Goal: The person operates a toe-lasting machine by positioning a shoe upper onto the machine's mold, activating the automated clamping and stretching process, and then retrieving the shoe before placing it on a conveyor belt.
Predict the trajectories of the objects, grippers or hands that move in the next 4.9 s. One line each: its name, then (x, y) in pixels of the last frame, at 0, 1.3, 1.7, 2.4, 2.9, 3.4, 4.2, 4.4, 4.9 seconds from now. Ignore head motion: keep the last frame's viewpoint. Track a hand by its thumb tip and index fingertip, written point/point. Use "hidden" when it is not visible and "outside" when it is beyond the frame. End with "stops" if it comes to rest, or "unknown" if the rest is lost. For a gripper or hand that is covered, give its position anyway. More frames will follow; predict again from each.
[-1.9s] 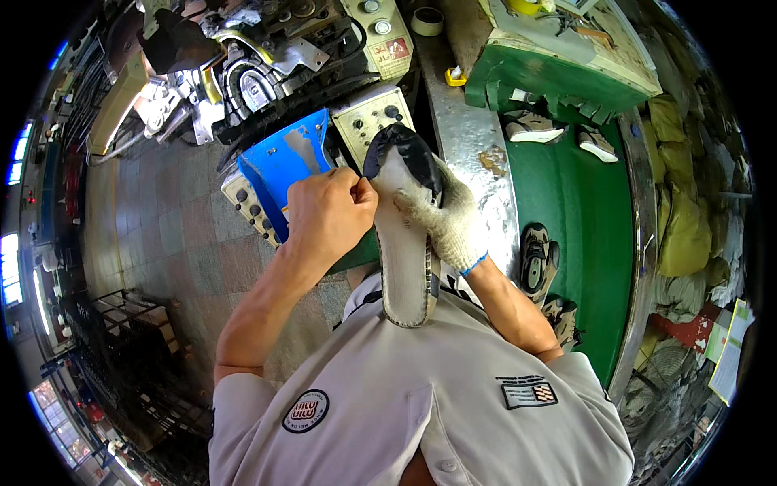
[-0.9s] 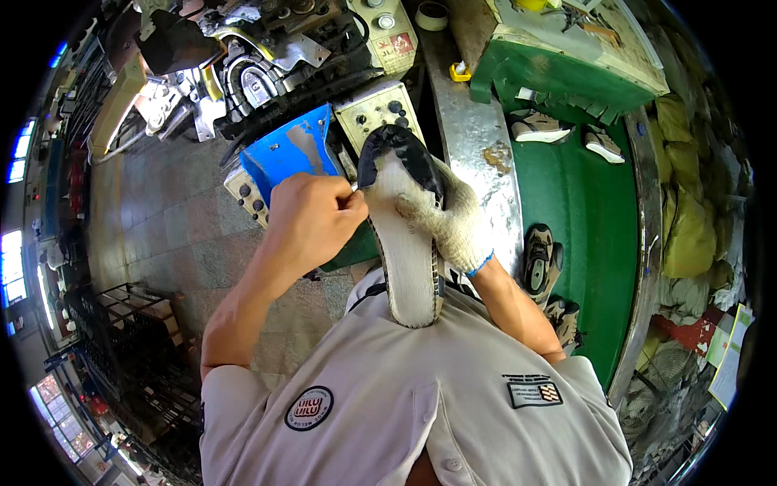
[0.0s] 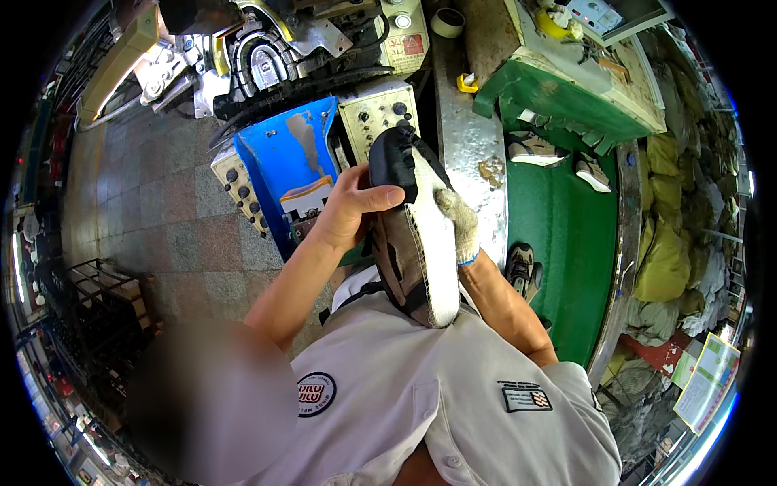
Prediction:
brown and black shoe on a last: (413, 226) (445, 225) (459, 225) (482, 226) (487, 225) (484, 227) stops
left hand: (400, 193)/(404, 171) (464, 218)/(444, 155) (468, 222)/(452, 153) (523, 217)/(490, 157) (526, 197)/(513, 154) (503, 160)/(495, 153) (482, 166)/(453, 165) (466, 165)/(443, 163) (480, 168)/(455, 183)
right hand: (441, 192)/(408, 175) (473, 209)/(449, 174) (500, 202)/(464, 167) (483, 184)/(455, 167) (490, 185)/(462, 166) (505, 192)/(476, 166) (498, 204)/(486, 192) (491, 204)/(482, 192) (493, 209)/(482, 194)

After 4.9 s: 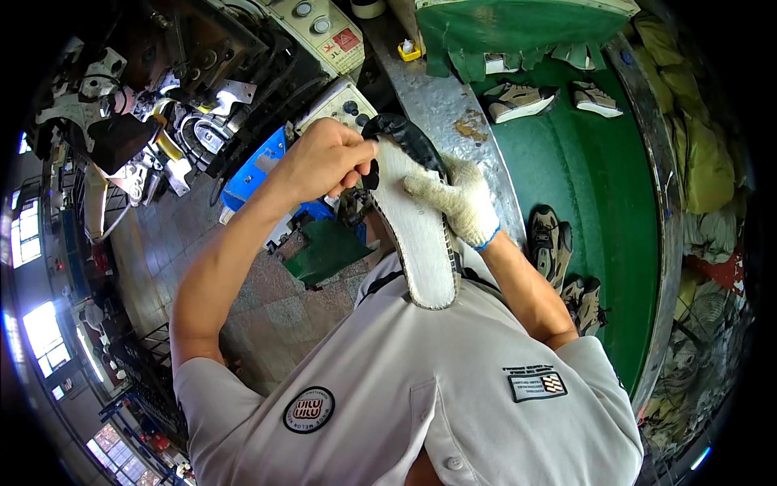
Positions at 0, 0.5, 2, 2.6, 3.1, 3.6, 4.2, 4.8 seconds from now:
brown and black shoe on a last: (412, 210) (410, 207) (432, 202) (430, 207) (430, 207) (423, 207) (421, 200) (432, 210)
left hand: (380, 147)/(359, 174) (364, 149)/(354, 169) (410, 132)/(416, 143) (447, 168)/(438, 135) (452, 187)/(442, 143) (427, 170)/(420, 139) (370, 87)/(440, 123) (434, 145)/(447, 147)
right hand: (406, 184)/(408, 169) (403, 182)/(401, 167) (456, 160)/(416, 138) (444, 162)/(413, 149) (449, 163)/(418, 147) (452, 166)/(414, 149) (432, 206)/(426, 169) (444, 211)/(438, 183)

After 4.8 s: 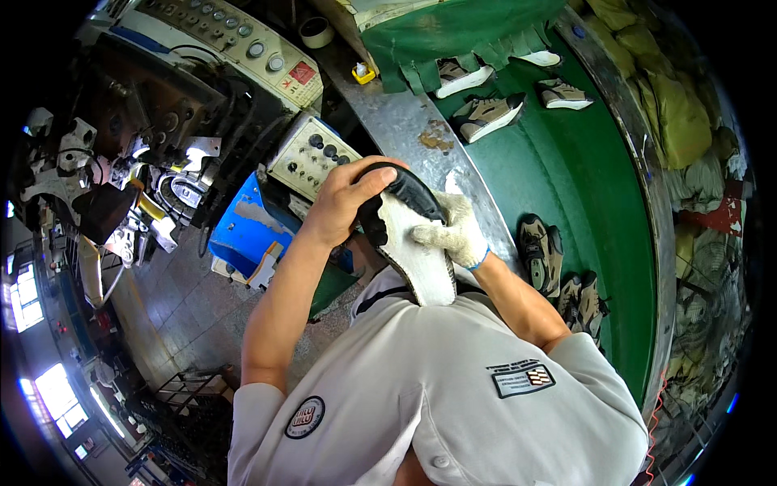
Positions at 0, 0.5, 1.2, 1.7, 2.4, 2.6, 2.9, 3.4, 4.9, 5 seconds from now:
brown and black shoe on a last: (407, 231) (406, 232) (431, 206) (568, 223) stops
brown and black shoe on a last: (488, 117) (488, 117) (488, 117) (488, 117) (421, 140) (343, 171) (261, 221) (234, 240) (208, 265) (210, 263)
left hand: (389, 174)/(403, 172) (394, 181)/(401, 173) (437, 127)/(442, 131) (363, 237)/(367, 242) (319, 186)/(322, 181) (282, 166)/(290, 161) (227, 223)/(232, 218) (198, 227)/(199, 228) (233, 272)/(247, 217) (233, 272)/(247, 217)
right hand: (410, 235)/(402, 207) (440, 231)/(403, 200) (457, 155)/(439, 156) (508, 153)/(523, 163) (460, 136)/(422, 134) (373, 153)/(350, 160) (285, 196)/(275, 197) (247, 211)/(246, 214) (230, 292)/(226, 230) (230, 289)/(229, 228)

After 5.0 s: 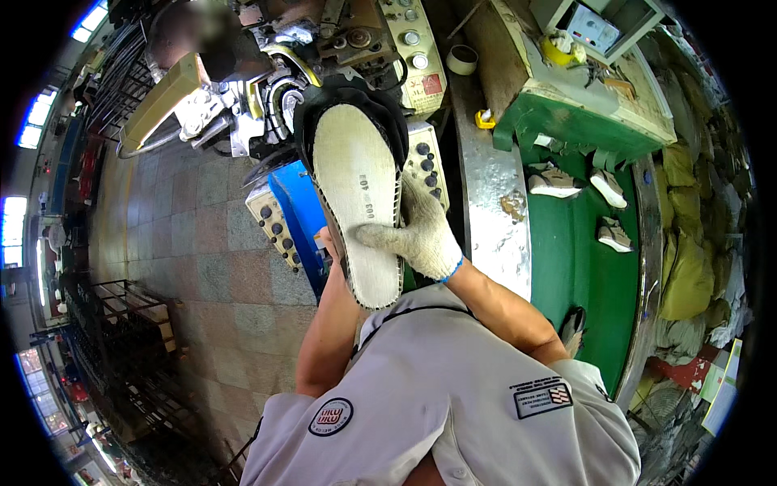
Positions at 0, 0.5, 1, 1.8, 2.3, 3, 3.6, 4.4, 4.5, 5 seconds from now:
brown and black shoe on a last: (357, 192) (367, 196) (357, 188) (333, 177) (325, 172) (307, 139) (311, 143) (311, 146) stops
left hand: (322, 216)/(359, 174) (339, 220)/(367, 180) (339, 221)/(364, 194) (272, 186)/(279, 178) (288, 165)/(289, 161) (290, 151)/(298, 145) (296, 157)/(317, 152) (296, 160)/(314, 158) stops
right hand: (358, 231)/(375, 173) (368, 231)/(380, 180) (370, 209)/(372, 175) (366, 166)/(344, 171) (358, 158)/(338, 160) (332, 128)/(323, 130) (336, 133)/(327, 138) (338, 141)/(324, 145) stops

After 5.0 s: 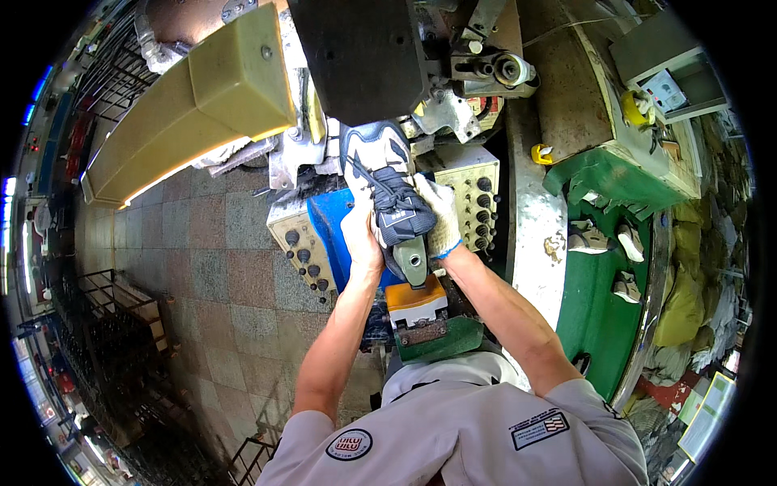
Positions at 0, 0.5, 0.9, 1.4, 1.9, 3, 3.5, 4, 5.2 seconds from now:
brown and black shoe on a last: (388, 194) (389, 184) (393, 179) (381, 187) (389, 194) (398, 212) (388, 211) (374, 218) hidden
brown and black shoe on a last: (588, 238) (588, 238) (588, 238) (588, 238) (588, 238) (588, 238) (587, 253) (599, 254) (418, 224)
left hand: (362, 200)/(384, 197) (361, 195)/(389, 188) (369, 193)/(395, 186) (352, 194)/(377, 189) (359, 193)/(382, 191) (421, 233)/(361, 203) (384, 217)/(350, 207) (376, 219)/(338, 215) (361, 204)/(351, 189)
right hand: (415, 183)/(400, 183) (420, 180)/(405, 179) (428, 177)/(414, 170) (417, 177)/(398, 180) (419, 172)/(401, 180) (533, 242)/(512, 242) (580, 262)/(570, 271) (595, 265)/(587, 251) (444, 202)/(422, 185)

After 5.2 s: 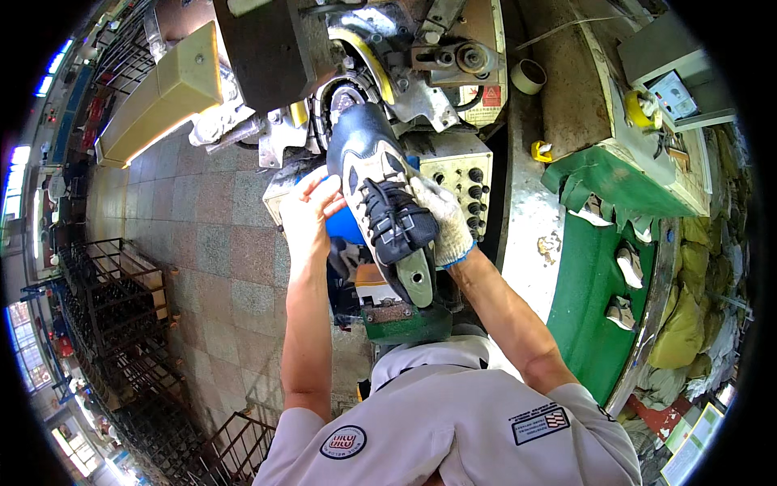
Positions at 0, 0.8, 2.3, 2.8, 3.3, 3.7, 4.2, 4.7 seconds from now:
brown and black shoe on a last: (381, 200) (360, 170) (366, 185) (376, 206) (369, 208) (369, 208) (377, 216) (411, 223)
left hand: (336, 181)/(331, 168) (339, 173)/(361, 167) (352, 180)/(369, 169) (317, 212)/(325, 206) (332, 260)/(324, 256) (339, 234)/(327, 226) (371, 185)/(362, 172) (353, 231)/(330, 225)
right hand: (413, 182)/(397, 167) (393, 145)/(380, 146) (393, 156)/(389, 170) (415, 167)/(400, 168) (508, 231)/(486, 226) (489, 231)/(481, 226) (446, 236)/(443, 226) (384, 253)/(382, 175)

